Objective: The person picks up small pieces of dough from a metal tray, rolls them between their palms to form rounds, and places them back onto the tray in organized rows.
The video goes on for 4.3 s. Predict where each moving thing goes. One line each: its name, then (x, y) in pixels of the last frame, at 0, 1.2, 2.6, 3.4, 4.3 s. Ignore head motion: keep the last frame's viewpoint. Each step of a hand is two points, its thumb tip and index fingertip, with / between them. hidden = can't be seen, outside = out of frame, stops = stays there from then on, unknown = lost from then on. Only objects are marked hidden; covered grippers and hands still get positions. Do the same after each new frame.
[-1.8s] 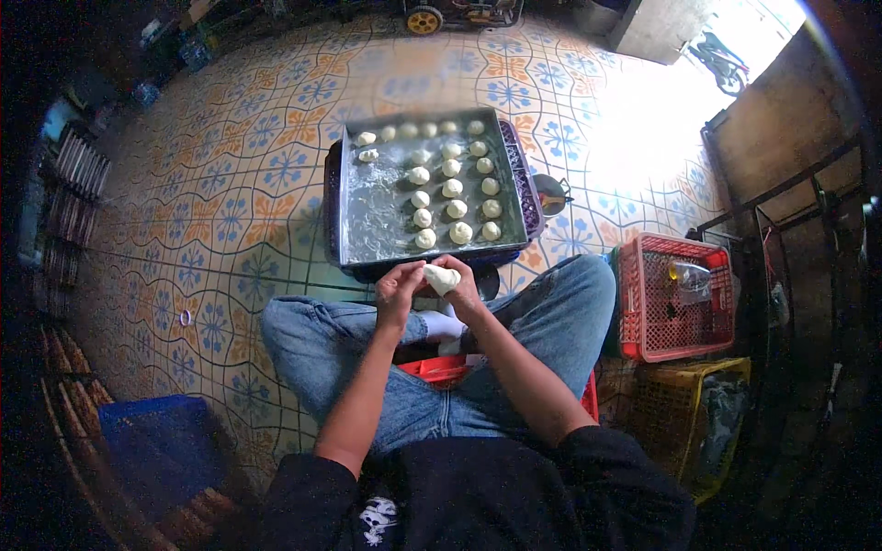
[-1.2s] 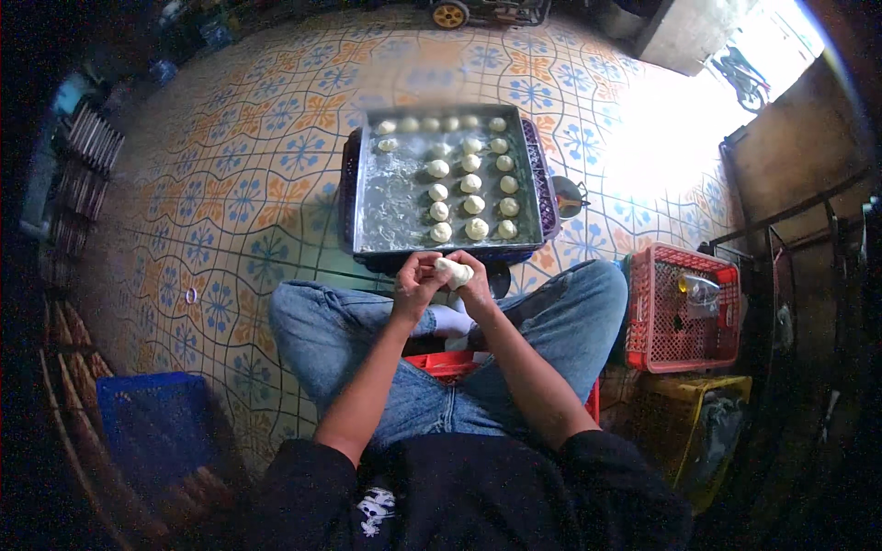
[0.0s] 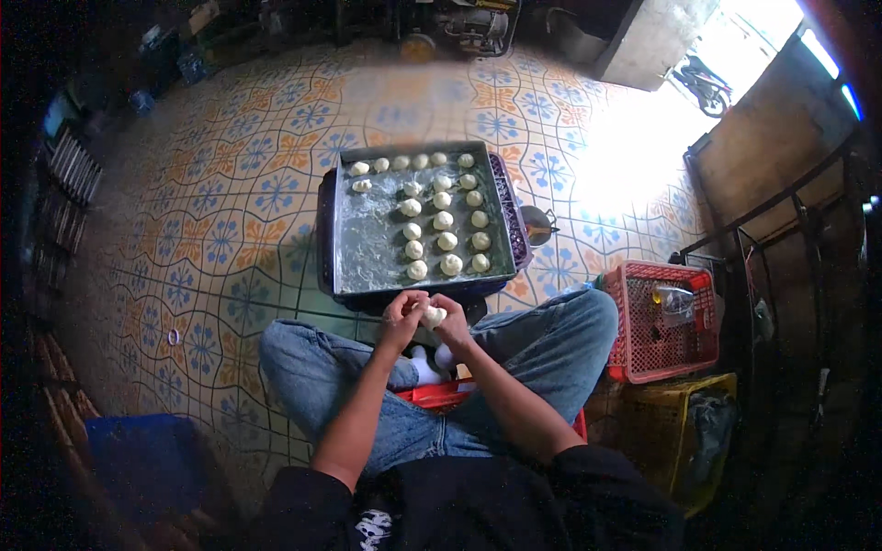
piece of white dough: (433, 317) (417, 309) (408, 308) (460, 288) (416, 316)
left hand: (432, 300)/(430, 295) (411, 290)/(419, 297) (394, 287)/(400, 282) (368, 285)/(372, 284) (419, 295)/(417, 302)
right hand: (426, 315)/(429, 308) (406, 316)/(411, 307) (407, 314)/(407, 304) (452, 283)/(449, 284) (403, 312)/(411, 300)

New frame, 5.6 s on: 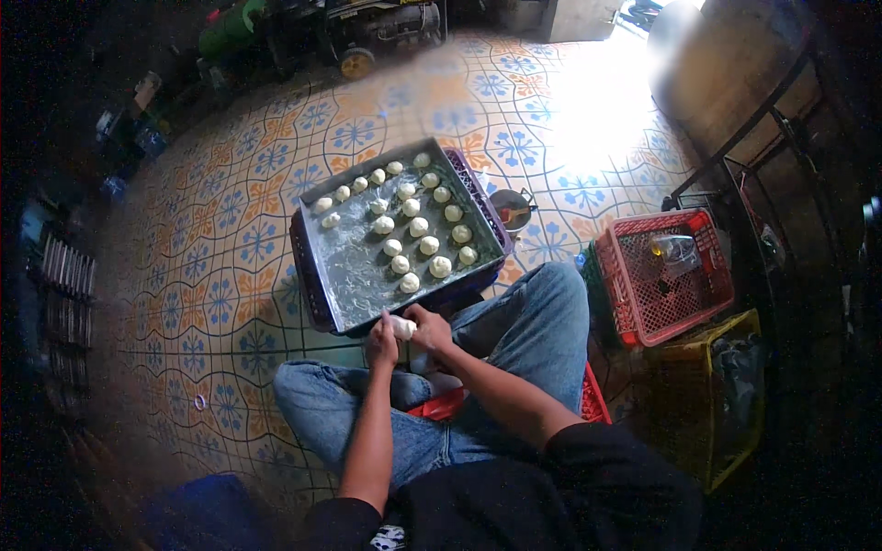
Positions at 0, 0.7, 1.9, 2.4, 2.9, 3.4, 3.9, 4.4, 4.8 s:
piece of white dough: (402, 328) (423, 302) hidden (410, 321) (396, 327) (412, 312) (419, 311) (408, 324) (412, 318)
left hand: (384, 312)/(399, 323) (385, 307)/(399, 309) (421, 322)/(417, 316) (408, 317)/(390, 307) (418, 313)/(403, 317) (433, 318)/(413, 297) (421, 316)/(418, 306) (409, 318)/(402, 310) (393, 308)/(408, 319)
right hand: (410, 330)/(412, 317) (419, 309)/(427, 273) (414, 324)/(408, 292) (397, 325)/(388, 316) (399, 333)/(391, 322) (412, 310)/(407, 303) (420, 310)/(419, 299) (420, 328)/(415, 307) (408, 324)/(396, 293)

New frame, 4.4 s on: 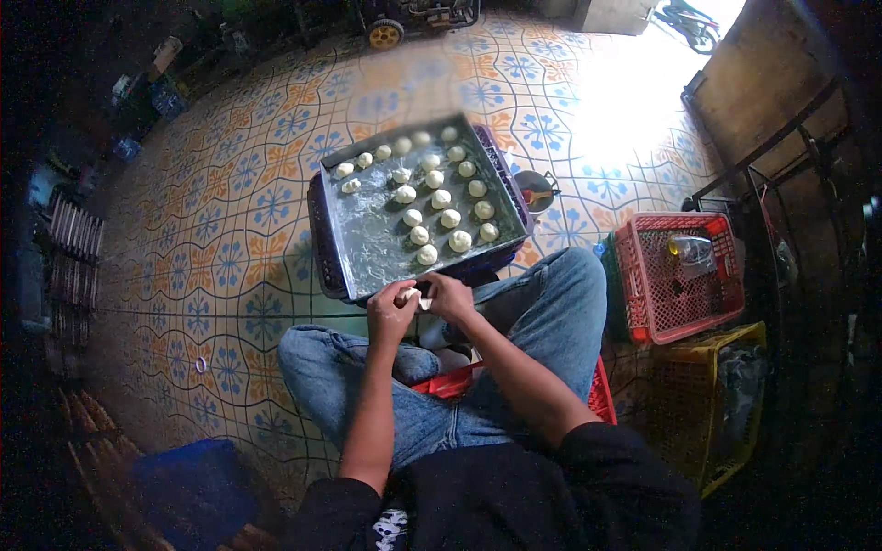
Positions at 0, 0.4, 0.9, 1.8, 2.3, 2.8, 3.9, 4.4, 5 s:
left hand: (418, 292)/(411, 283) (403, 281)/(417, 292) (406, 286)/(406, 294) (404, 285)/(403, 294) (402, 288)/(415, 282) (431, 292)/(410, 272) (406, 293)/(426, 272) (407, 299)/(441, 279) (384, 292)/(421, 271)
right hand: (429, 303)/(424, 281) (418, 298)/(407, 265) (419, 285)/(419, 277) (408, 308)/(405, 271) (418, 279)/(419, 268) (419, 297)/(415, 273) (423, 310)/(409, 290) (403, 302)/(421, 291) (385, 335)/(383, 313)

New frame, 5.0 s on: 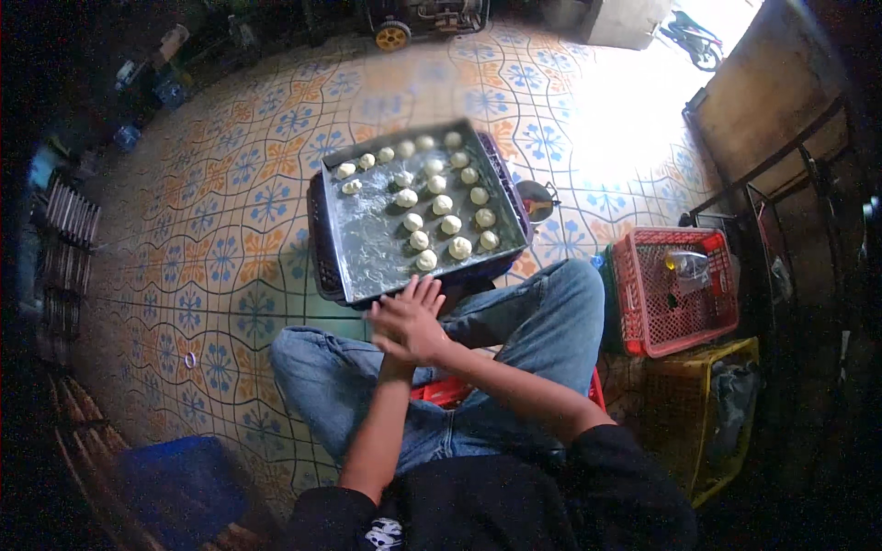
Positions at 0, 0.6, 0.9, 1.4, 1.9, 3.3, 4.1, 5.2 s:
left hand: (381, 298)/(419, 277) (411, 293)/(418, 287) (418, 293)/(418, 285) (416, 291)/(415, 293) (413, 293)/(416, 288) (416, 293)/(416, 290) (441, 300)/(436, 288) (389, 180)/(394, 184)
right hand: (380, 341)/(379, 319) (424, 282)/(430, 298) (423, 289)/(434, 303) (422, 296)/(436, 303) (422, 293)/(439, 301) (421, 291)/(435, 297) (439, 295)/(448, 304) (394, 186)/(397, 184)

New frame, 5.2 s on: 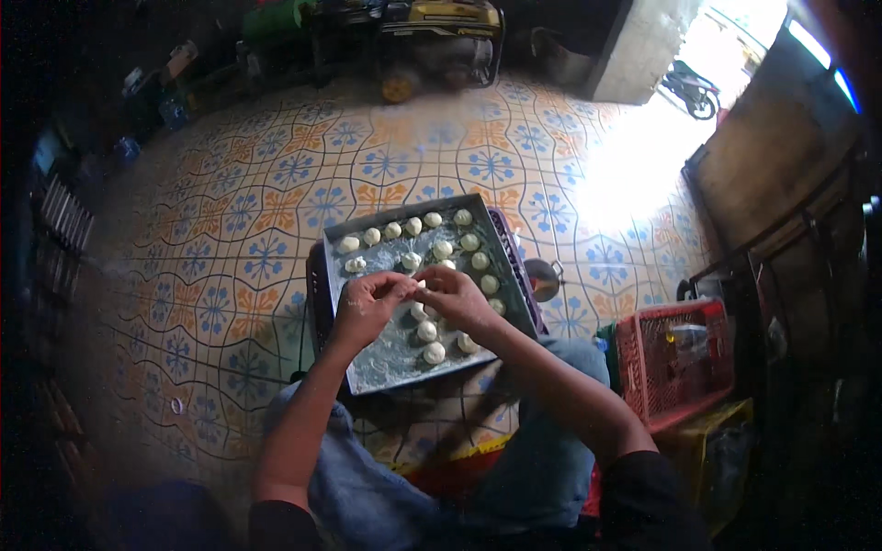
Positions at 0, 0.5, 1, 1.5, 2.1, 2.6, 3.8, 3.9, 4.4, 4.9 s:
left hand: (410, 288)/(414, 290) (417, 272)/(409, 257) (425, 278)/(414, 265) (427, 281)/(418, 271) (427, 284)/(418, 267) (428, 287)/(418, 272) (425, 280)/(418, 270) (426, 280)/(417, 269) (424, 270)/(421, 260) (415, 279)/(418, 271)
right hand: (414, 294)/(415, 286) (415, 264)/(415, 266) (420, 272)/(414, 264) (422, 277)/(409, 270) (423, 277)/(409, 270) (422, 280)/(409, 274) (422, 269)/(408, 268) (423, 267)/(409, 266) (426, 268)/(416, 263) (421, 275)/(420, 271)

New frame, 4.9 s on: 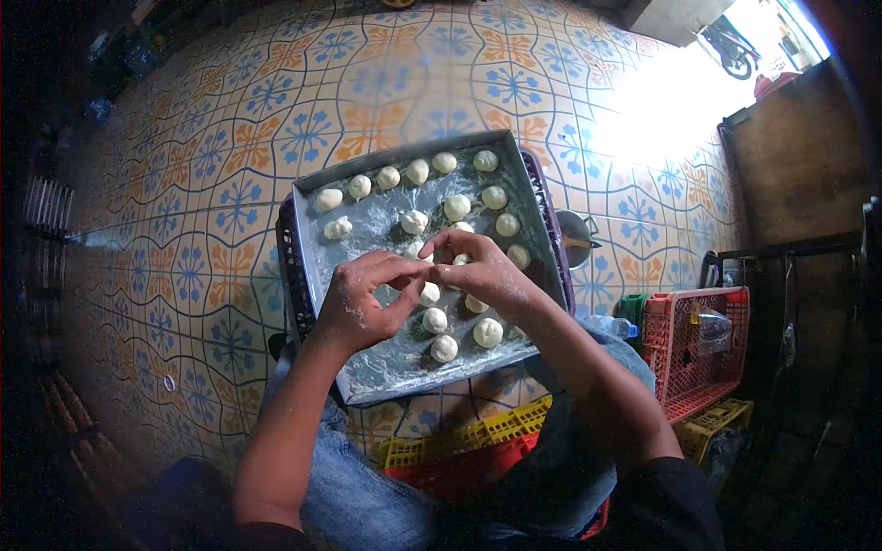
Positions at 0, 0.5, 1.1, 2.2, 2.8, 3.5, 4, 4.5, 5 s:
piece of white dough: hidden hidden hidden (450, 273) (454, 276) (383, 245) (405, 264) (393, 257) (408, 263)
left hand: (419, 285)/(423, 272) (393, 313)/(387, 305) (388, 309)/(378, 304) (415, 256)/(423, 267) (456, 291)/(449, 255) (364, 212)/(386, 232) (396, 223)/(407, 243) (381, 221)/(395, 235) (393, 226)/(427, 200)
right hand: (428, 278)/(425, 262) (420, 317)/(434, 291) (413, 277)/(429, 282) (439, 228)/(439, 251) (457, 215)/(421, 242) (461, 267)/(459, 263) (424, 264)/(432, 258) (456, 216)/(446, 205) (430, 267)/(434, 226)

